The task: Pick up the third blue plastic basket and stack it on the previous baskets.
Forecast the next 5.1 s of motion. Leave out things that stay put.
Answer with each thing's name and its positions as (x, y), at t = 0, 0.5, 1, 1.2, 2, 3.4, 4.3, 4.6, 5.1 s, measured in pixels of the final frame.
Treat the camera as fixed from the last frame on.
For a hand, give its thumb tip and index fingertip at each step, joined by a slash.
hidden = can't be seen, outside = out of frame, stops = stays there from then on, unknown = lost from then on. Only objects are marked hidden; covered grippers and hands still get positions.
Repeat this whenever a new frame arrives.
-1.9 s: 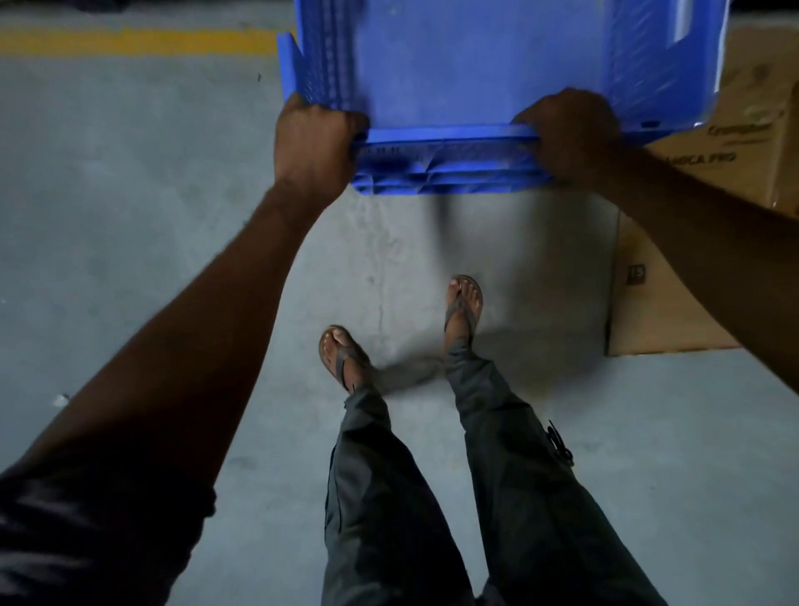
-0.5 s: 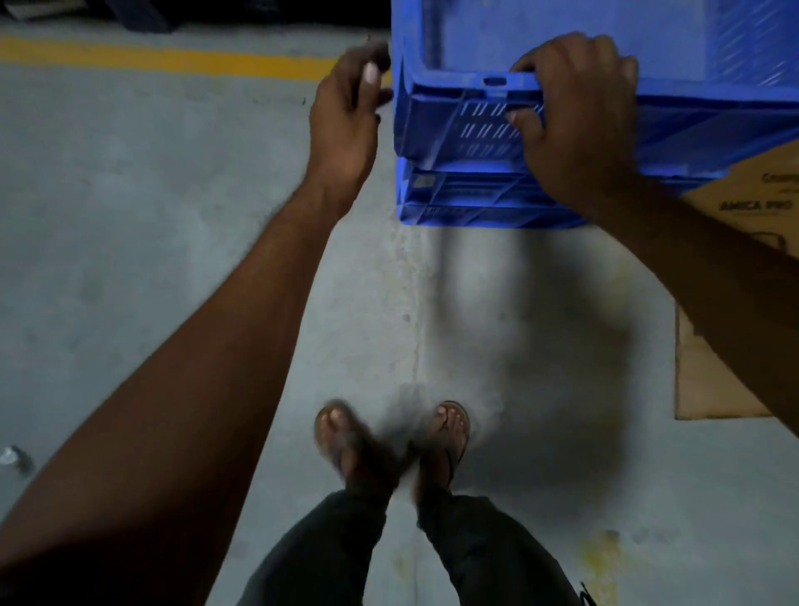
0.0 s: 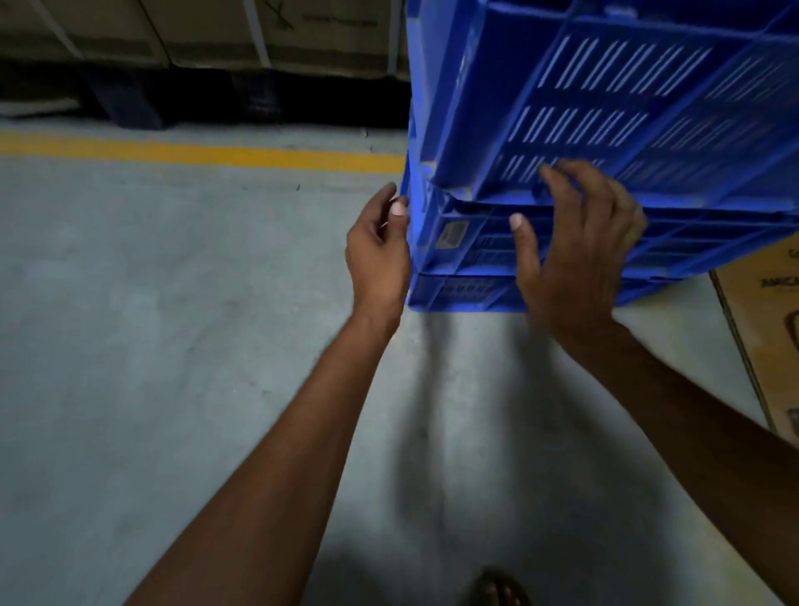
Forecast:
blue slotted plastic basket with broken end handle: (599, 81) (679, 44) (738, 43) (740, 46) (723, 30) (699, 52) stops
left hand: (399, 200)/(392, 185) (434, 133)/(444, 123) (452, 142)/(454, 126) (445, 152)/(443, 136) (456, 206)/(439, 157) (446, 137)/(448, 131) (460, 181)/(448, 166) (547, 216)/(538, 203) (611, 217)/(672, 184)
right hand: (523, 212)/(546, 175) (578, 46)/outside (667, 72)/(703, 6) (639, 91)/outside (597, 76)/outside (501, 196)/(508, 192) (567, 205)/(571, 193) (659, 194)/(656, 196) (727, 223)/(743, 203)

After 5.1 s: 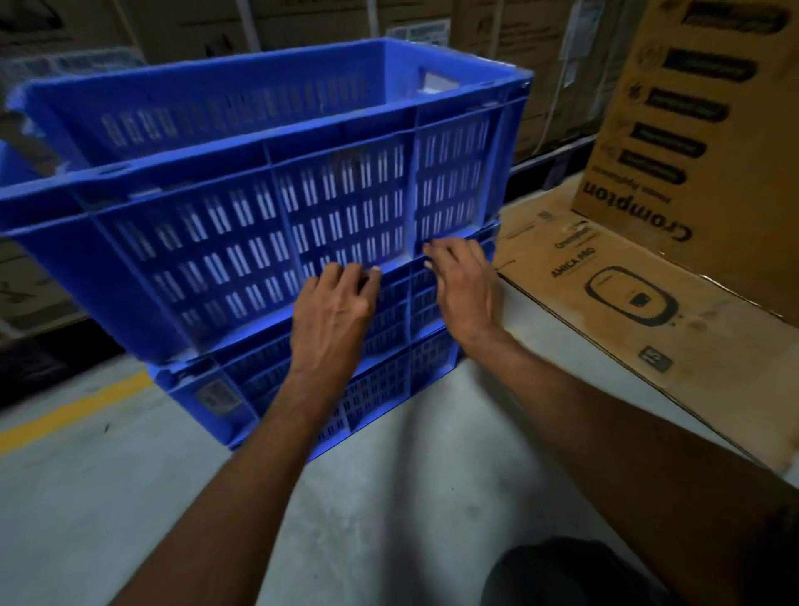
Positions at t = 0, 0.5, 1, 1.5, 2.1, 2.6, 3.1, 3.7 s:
left hand: (343, 308)/(361, 264) (342, 301)/(362, 265) (391, 272)/(382, 255) (377, 272)/(393, 256) (385, 272)/(389, 258) (331, 343)/(326, 335) (303, 403)/(311, 373) (301, 415)/(309, 386)
right hand: (436, 265)/(432, 248) (456, 250)/(454, 242) (488, 222)/(494, 214) (478, 220)/(490, 218) (476, 227)/(483, 230) (436, 281)/(436, 273) (402, 347)/(408, 358) (422, 335)/(418, 342)

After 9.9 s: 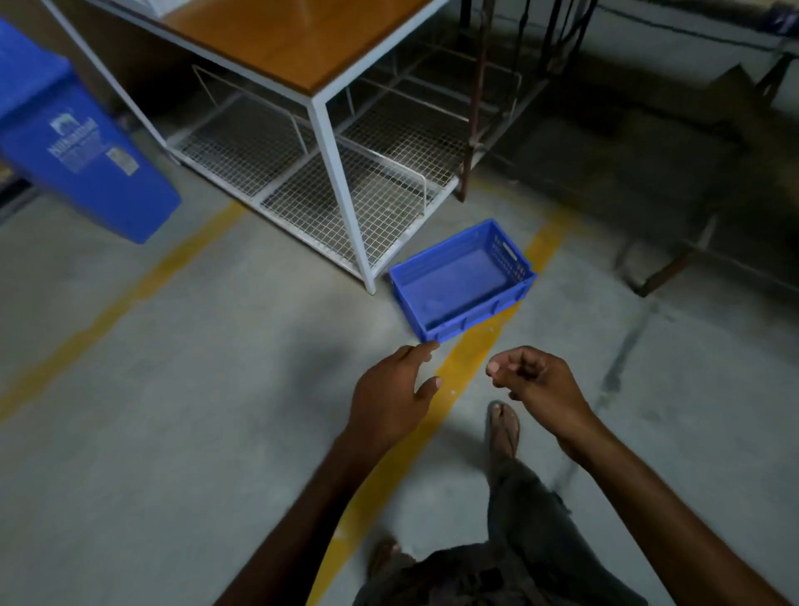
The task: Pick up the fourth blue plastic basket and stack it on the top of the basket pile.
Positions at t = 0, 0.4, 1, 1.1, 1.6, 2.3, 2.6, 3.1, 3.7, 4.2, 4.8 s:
blue slotted plastic basket with chipped corner: (462, 281) (462, 281) (462, 285) (462, 285) (446, 302) (402, 412) (312, 583) outside hidden hidden hidden
left hand: (441, 369)/(438, 333) (467, 298)/(460, 286) (435, 345)/(436, 336) (433, 343)/(435, 335) (419, 262)/(414, 275) (373, 465)/(341, 464) outside unknown
right hand: (494, 365)/(494, 365) (494, 284)/(494, 283) (464, 328)/(463, 314) (469, 330)/(465, 313) (469, 276)/(464, 256) (421, 391)/(420, 378) (269, 547)/(235, 530) unknown

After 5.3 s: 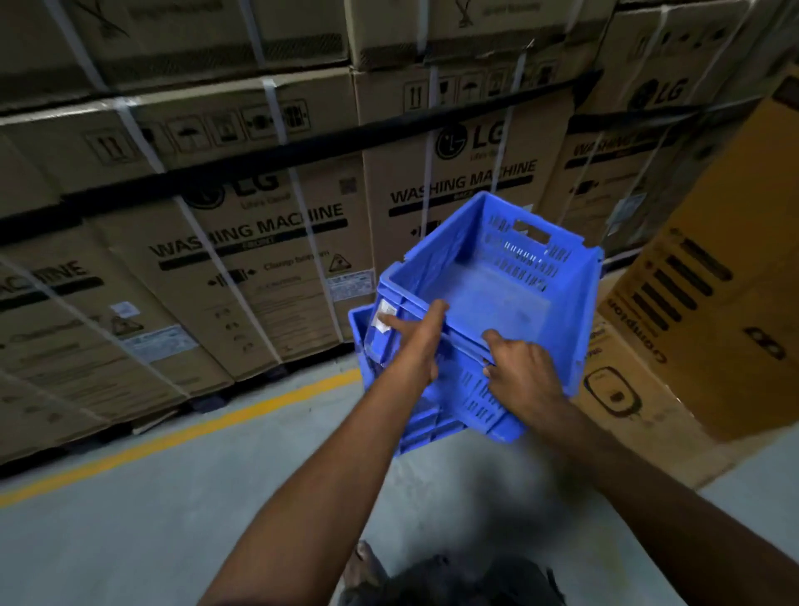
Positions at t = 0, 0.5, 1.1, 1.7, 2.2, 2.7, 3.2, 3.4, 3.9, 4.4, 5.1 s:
blue slotted plastic basket with chipped corner: (489, 306) (463, 294) (420, 296) (387, 324) (393, 324) (392, 317) (433, 315) (435, 321) (450, 327) (459, 325) (462, 343)
left hand: (450, 294)/(383, 315) (399, 281)/(380, 271) (363, 280)/(353, 274) (337, 283)/(356, 277) (342, 293)/(354, 287) (344, 317)/(366, 308) (404, 383)/(397, 371) (403, 386)/(396, 369) (424, 394)/(405, 353) (436, 369)/(410, 358) (437, 396)/(430, 386)
right hand: (489, 369)/(489, 348) (412, 333)/(415, 315) (375, 333)/(384, 315) (369, 358)/(379, 354) (374, 364)/(384, 360) (348, 364)/(389, 360) (450, 372)/(452, 356) (451, 373)/(451, 352) (502, 352)/(492, 333) (499, 343)/(492, 330) (511, 376)/(508, 358)

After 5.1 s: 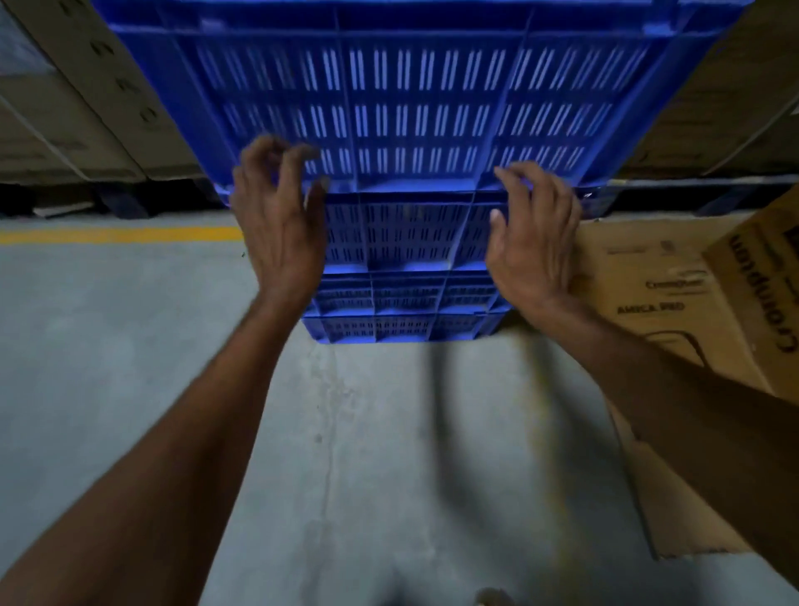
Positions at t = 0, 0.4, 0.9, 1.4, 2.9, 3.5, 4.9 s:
left hand: (318, 186)/(308, 158) (331, 198)/(333, 183) (333, 197)/(329, 192) (356, 290)/(366, 265) (392, 318)/(389, 317) (449, 269)/(466, 256) outside/(255, 23)
right hand: (503, 215)/(508, 167) (514, 188)/(512, 179) (507, 196)/(509, 184) (482, 276)/(473, 262) (472, 305)/(475, 307) (541, 272)/(548, 257) (407, 51)/(439, 13)

